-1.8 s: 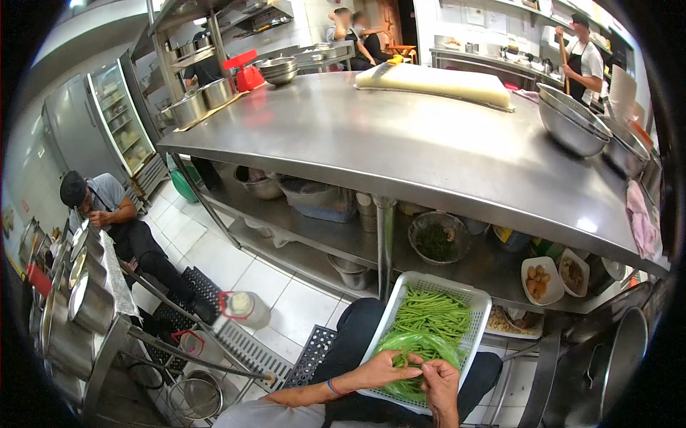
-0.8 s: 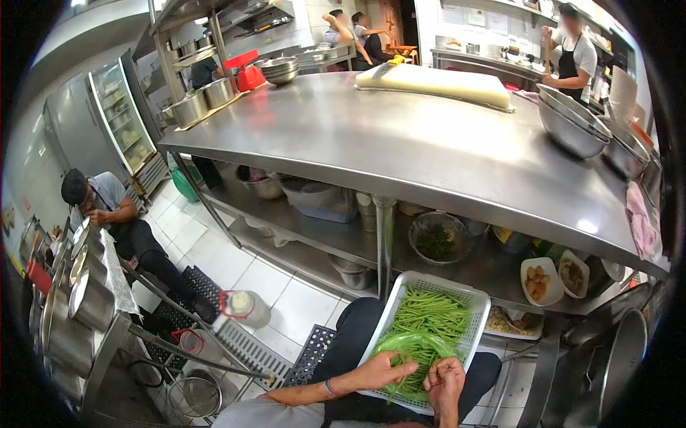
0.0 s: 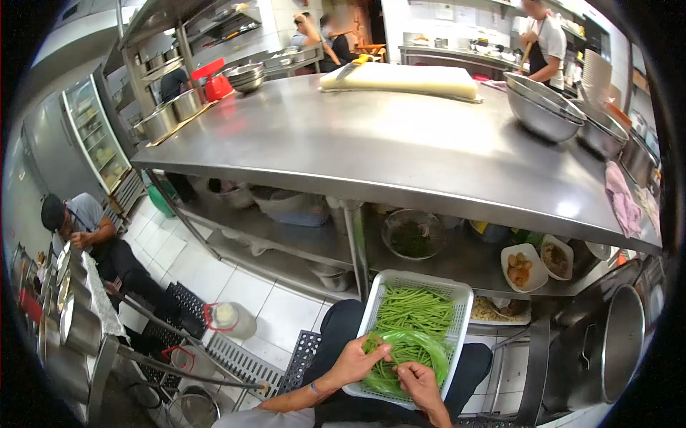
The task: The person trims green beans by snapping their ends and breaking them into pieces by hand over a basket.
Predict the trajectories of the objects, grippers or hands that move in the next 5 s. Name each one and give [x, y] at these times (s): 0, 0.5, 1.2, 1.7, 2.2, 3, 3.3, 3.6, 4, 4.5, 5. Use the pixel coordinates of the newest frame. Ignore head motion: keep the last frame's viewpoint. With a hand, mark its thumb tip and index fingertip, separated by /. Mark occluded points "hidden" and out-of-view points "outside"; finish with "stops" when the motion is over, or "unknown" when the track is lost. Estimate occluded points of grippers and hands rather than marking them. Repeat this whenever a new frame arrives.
handful of green beans: [373, 345] [370, 343] [386, 379] [371, 360] [372, 347] [359, 346] [359, 348] [382, 367] [376, 361] [387, 377] [364, 348]
left hand: [389, 347]/[386, 349] [387, 345]/[385, 348] [405, 388]/[404, 381] [382, 345]/[375, 364] [388, 349]/[382, 354] [379, 349]/[372, 352] [378, 353]/[373, 354] [399, 371]/[398, 368] [391, 366]/[386, 370] [400, 384]/[395, 384] [379, 350]/[377, 351]
right hand: [400, 369]/[393, 370] [400, 373]/[393, 372] [406, 366]/[399, 369] [417, 360]/[413, 357] [407, 364]/[408, 357] [393, 374]/[398, 374] [397, 370]/[398, 370] [400, 376]/[403, 376] [410, 371]/[414, 361] [413, 366]/[412, 366] [395, 374]/[385, 375]

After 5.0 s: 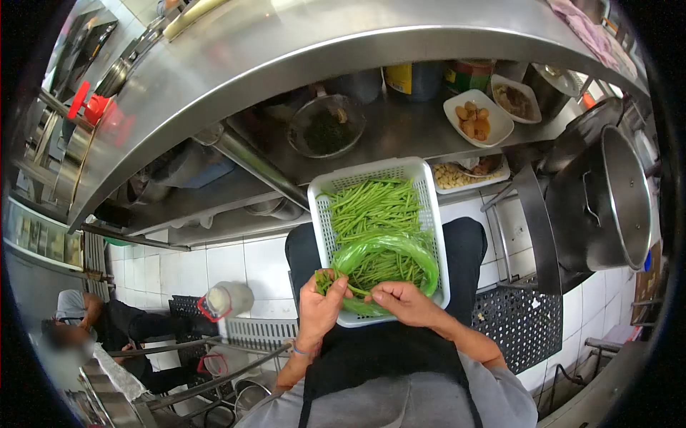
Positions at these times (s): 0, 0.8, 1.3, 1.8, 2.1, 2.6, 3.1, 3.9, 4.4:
handful of green beans: [326, 282] [350, 300] [318, 283] [326, 281] [344, 283] [345, 284] [356, 293] [312, 274] [310, 273]
left hand: [342, 277]/[341, 278] [373, 296]/[364, 299] [318, 273]/[327, 283] [348, 282]/[347, 282] [365, 282]/[366, 280] [365, 282]/[365, 291] [373, 294]/[371, 305] [321, 274]/[331, 273] [321, 270]/[329, 271]
right hand: [375, 296]/[366, 301] [380, 290]/[379, 293] [407, 284]/[399, 281] [395, 282]/[395, 272] [379, 292]/[387, 293] [391, 286]/[385, 269] [395, 279]/[394, 275] [387, 281]/[373, 284] [378, 294]/[372, 294]

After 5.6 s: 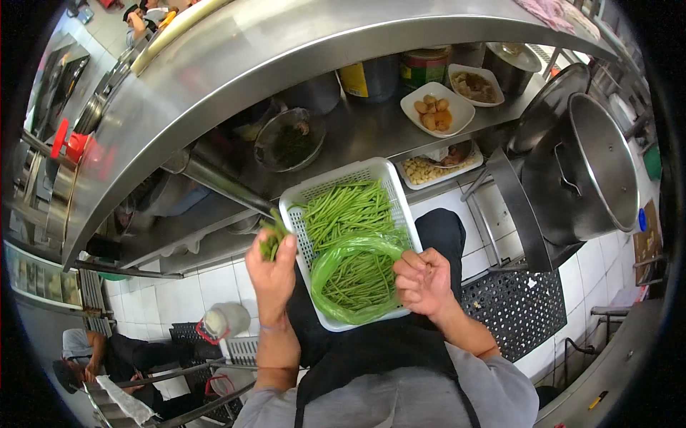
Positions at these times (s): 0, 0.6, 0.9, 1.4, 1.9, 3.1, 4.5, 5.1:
left hand: [291, 235]/[291, 239] [293, 243]/[291, 240] [287, 249]/[286, 248] [288, 251]/[287, 250] [292, 250]/[291, 249] [337, 250]/[342, 242] [324, 240]/[334, 238] [338, 285]/[341, 282]
right hand: [424, 255]/[426, 270] [496, 228]/[493, 231] [428, 123]/[422, 138] [373, 154]/[366, 147] [416, 246]/[412, 241] [368, 295]/[344, 267] [386, 246]/[384, 230] [384, 277]/[373, 273]

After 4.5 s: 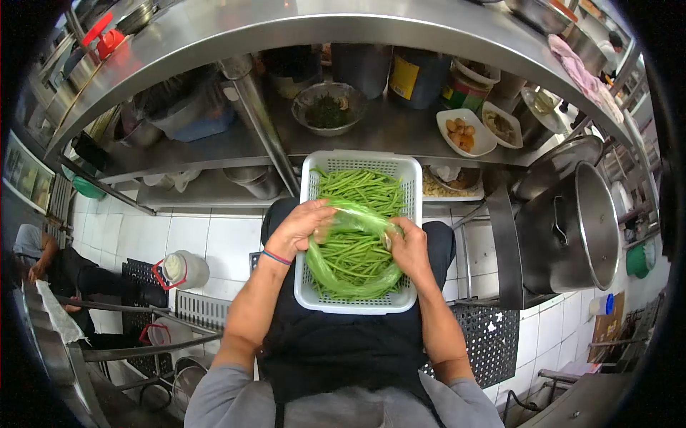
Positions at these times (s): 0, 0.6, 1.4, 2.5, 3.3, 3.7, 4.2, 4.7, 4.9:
small bunch of green beans: hidden hidden hidden hidden [340, 249] [330, 248] [329, 255] [328, 255] [350, 260]
left hand: [335, 207]/[343, 209] [342, 249]/[347, 246] [343, 265]/[345, 245] [348, 262]/[346, 257] [341, 251]/[341, 244] [333, 246]/[334, 242] [338, 260]/[336, 253] [339, 254]/[336, 252] [362, 260]/[358, 252]
right hand: [388, 233]/[391, 217] [387, 255]/[380, 247] [389, 226]/[388, 224] [374, 266]/[369, 259] [387, 255]/[380, 250] [378, 262]/[375, 252] [374, 268]/[373, 265] [409, 259]/[400, 254] [391, 256]/[386, 246]

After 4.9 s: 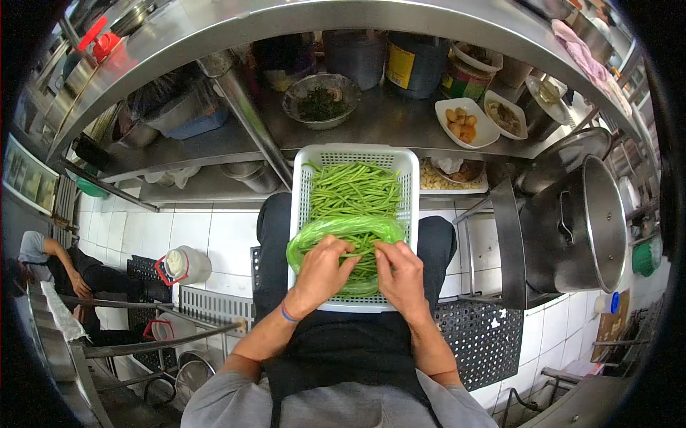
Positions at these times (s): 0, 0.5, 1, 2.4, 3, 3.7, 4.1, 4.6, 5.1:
small bunch of green beans: [341, 258] [337, 259] [306, 237] [349, 259] [322, 268] [327, 260] [321, 239] [317, 274] [289, 282]
left hand: [354, 258]/[349, 249] [352, 261]/[347, 253] [306, 235]/[311, 234] [369, 255]/[364, 245] [342, 261]/[337, 252] [344, 256]/[340, 256] [333, 239]/[329, 242] [343, 264]/[333, 263] [284, 256]/[291, 277]
right hand: [383, 255]/[378, 244] [379, 261]/[373, 250] [394, 256]/[384, 255] [405, 246]/[393, 249] [378, 258]/[373, 248] [404, 250]/[399, 253] [367, 272]/[358, 273] [374, 267]/[372, 271] [434, 259]/[434, 262]

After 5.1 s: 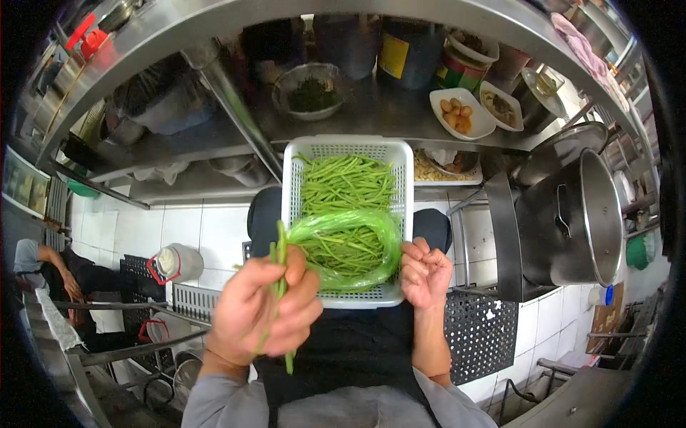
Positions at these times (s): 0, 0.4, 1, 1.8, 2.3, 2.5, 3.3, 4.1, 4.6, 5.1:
small bunch of green beans: [281, 287] hidden hidden [322, 278] [328, 279] [326, 290] [332, 256] [310, 251] [341, 309] [305, 240]
left hand: [275, 259]/[283, 281] outside unknown
right hand: [430, 254]/[431, 257] [376, 249]/[372, 249] [349, 256]/[340, 245] [361, 288]/[354, 277] [363, 265]/[367, 260] [365, 275]/[368, 272] [386, 260]/[376, 262] [351, 277]/[341, 278] [371, 264]/[365, 267] [396, 250]/[386, 255]

